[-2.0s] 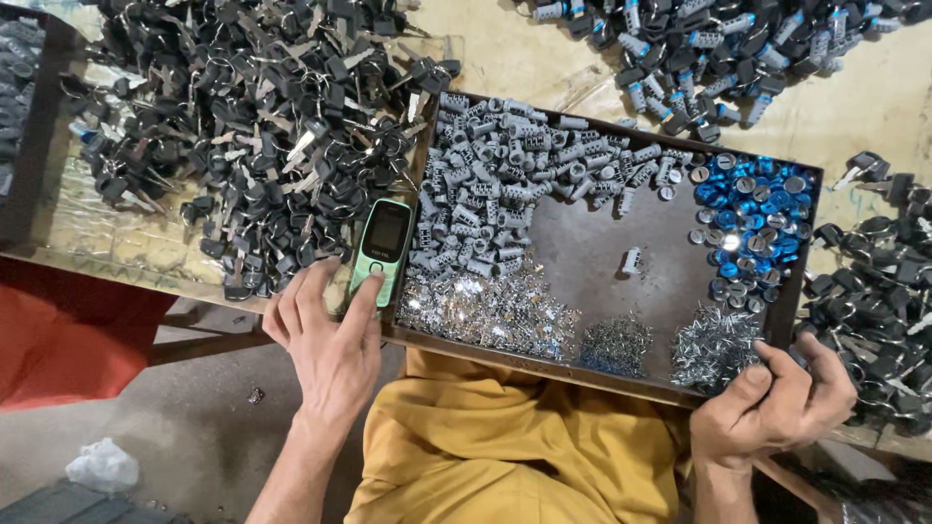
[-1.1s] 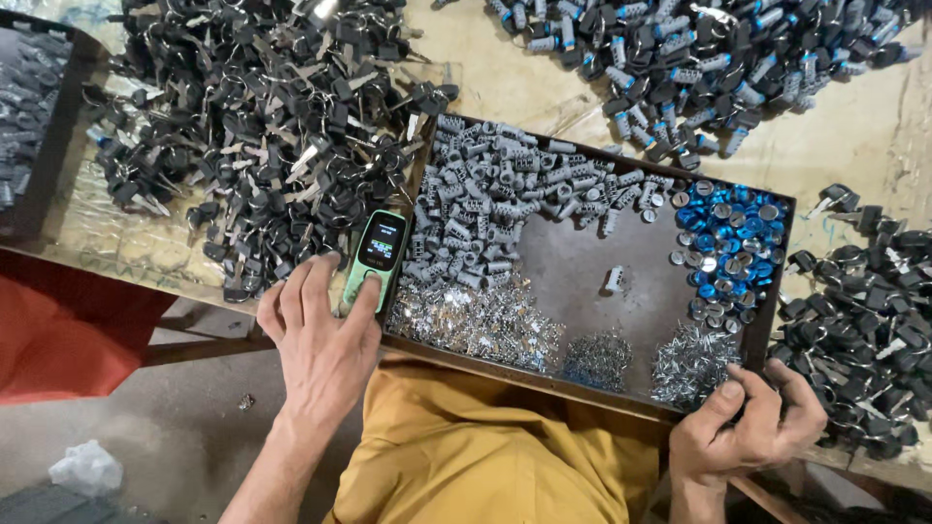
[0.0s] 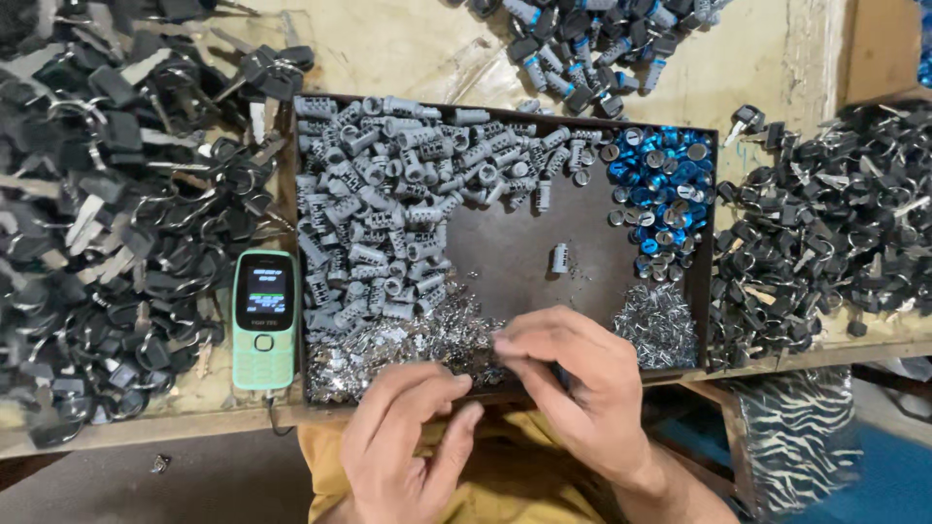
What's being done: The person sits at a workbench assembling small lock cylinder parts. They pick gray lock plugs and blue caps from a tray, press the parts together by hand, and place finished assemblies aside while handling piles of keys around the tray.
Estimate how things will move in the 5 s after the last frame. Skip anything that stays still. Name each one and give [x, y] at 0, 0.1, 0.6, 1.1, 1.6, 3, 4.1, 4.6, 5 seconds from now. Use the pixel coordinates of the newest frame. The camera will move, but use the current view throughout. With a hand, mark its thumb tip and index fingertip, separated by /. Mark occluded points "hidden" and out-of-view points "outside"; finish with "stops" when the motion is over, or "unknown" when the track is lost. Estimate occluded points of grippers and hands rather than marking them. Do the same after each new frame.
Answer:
small round metal lock cap: hidden [499, 401] [534, 405] [497, 379] hidden hidden [495, 425] [501, 399] [535, 413]
left hand: [471, 407]/[456, 381] [492, 424]/[485, 398] [515, 421]/[514, 420] [481, 396]/[478, 396] [517, 387]/[513, 385] [548, 501]/[540, 486] [488, 424]/[483, 421] [495, 398]/[491, 396] [530, 412]/[526, 411]
right hand: [509, 360]/[507, 345] [511, 415]/[505, 401] [528, 426]/[545, 406] [606, 259]/[579, 250] [596, 286]/[601, 279] [487, 378]/[476, 334] [659, 330]/[663, 305] [697, 348]/[690, 328] [708, 336]/[706, 343]

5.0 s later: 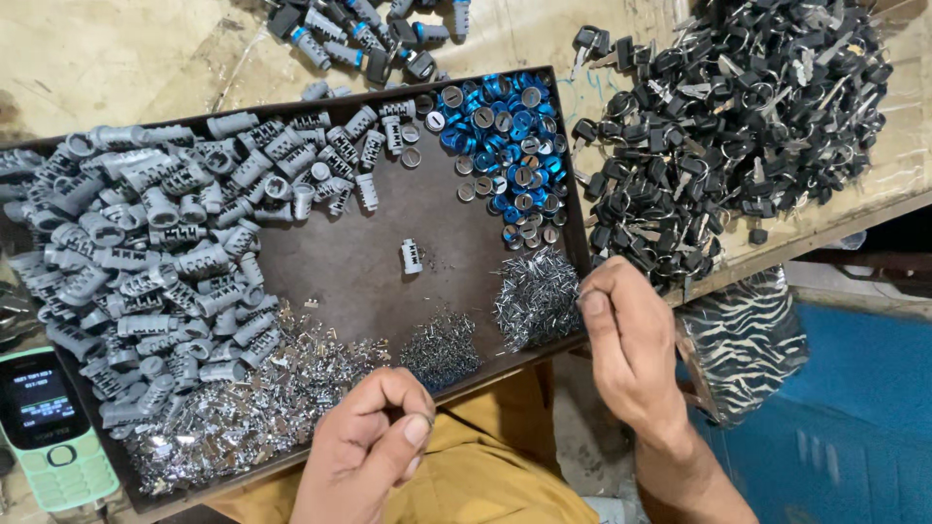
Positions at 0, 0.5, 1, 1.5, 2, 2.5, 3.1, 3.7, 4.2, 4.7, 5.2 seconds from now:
small round metal lock cap: [430, 419] [451, 391] [457, 399] [465, 396] [468, 399] [479, 394] [468, 404] [439, 413] [429, 411] stops
left hand: [422, 421]/[419, 420] [435, 386]/[441, 391] [451, 396]/[451, 400] [457, 395]/[456, 398] [463, 397]/[460, 403] [471, 392]/[470, 396] [460, 404]/[456, 403] [434, 412]/[430, 410] [421, 411]/[417, 409] stops
right hand: [589, 291]/[588, 300] [464, 392]/[473, 382] [580, 313]/[586, 303] [571, 298]/[578, 285] [574, 296]/[581, 285] [521, 373]/[531, 362] [469, 412]/[484, 399] [573, 310]/[591, 292] [564, 289]/[563, 276] [561, 292]/[570, 280] [560, 298]/[562, 284]

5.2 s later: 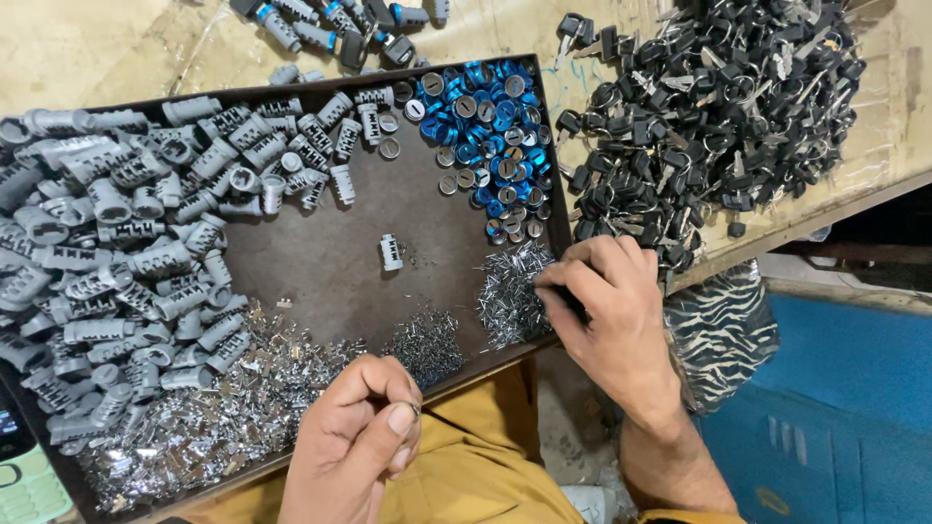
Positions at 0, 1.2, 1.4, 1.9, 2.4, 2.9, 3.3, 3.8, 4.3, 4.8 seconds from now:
small round metal lock cap: [414, 409] [419, 404] [419, 412] [404, 410] [401, 410] stops
right hand: [544, 294]/[546, 279] [535, 299]/[537, 288] [478, 290]/[472, 274] [478, 271]/[461, 248] [537, 305]/[530, 271] [511, 311]/[459, 293] [508, 306]/[473, 295] [499, 296]/[456, 278] [525, 309]/[471, 299] [547, 292]/[501, 282]

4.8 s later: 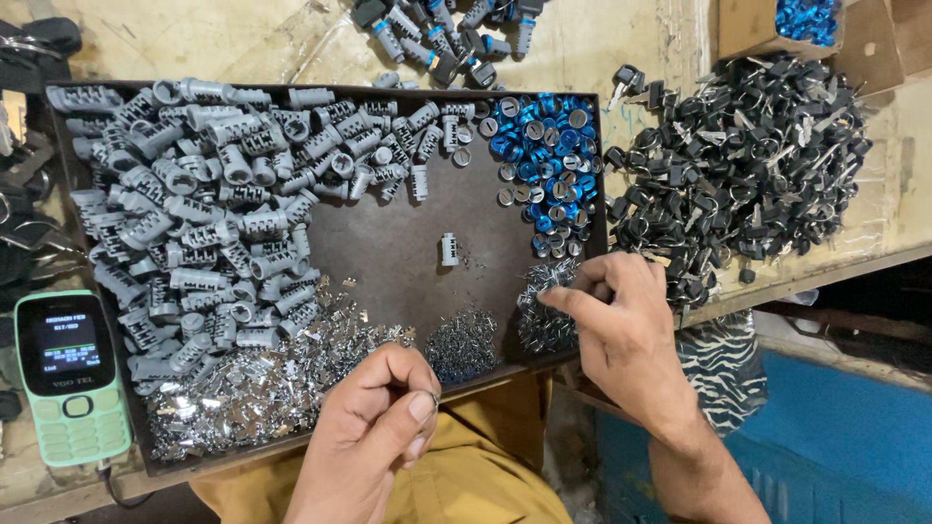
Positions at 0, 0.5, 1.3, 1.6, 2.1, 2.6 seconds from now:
small round metal lock cap: [433, 400] [435, 402] [430, 402] [430, 396] [438, 481] outside
left hand: [429, 395]/[424, 399] [428, 398]/[425, 399] [425, 399]/[420, 395] [427, 393]/[426, 398] [426, 480]/[419, 473] outside/[328, 515]
right hand: [581, 310]/[542, 294] [605, 307]/[565, 283] [596, 320]/[562, 294] [571, 319]/[536, 293] [378, 365]/[338, 334] [160, 487]/[119, 392]

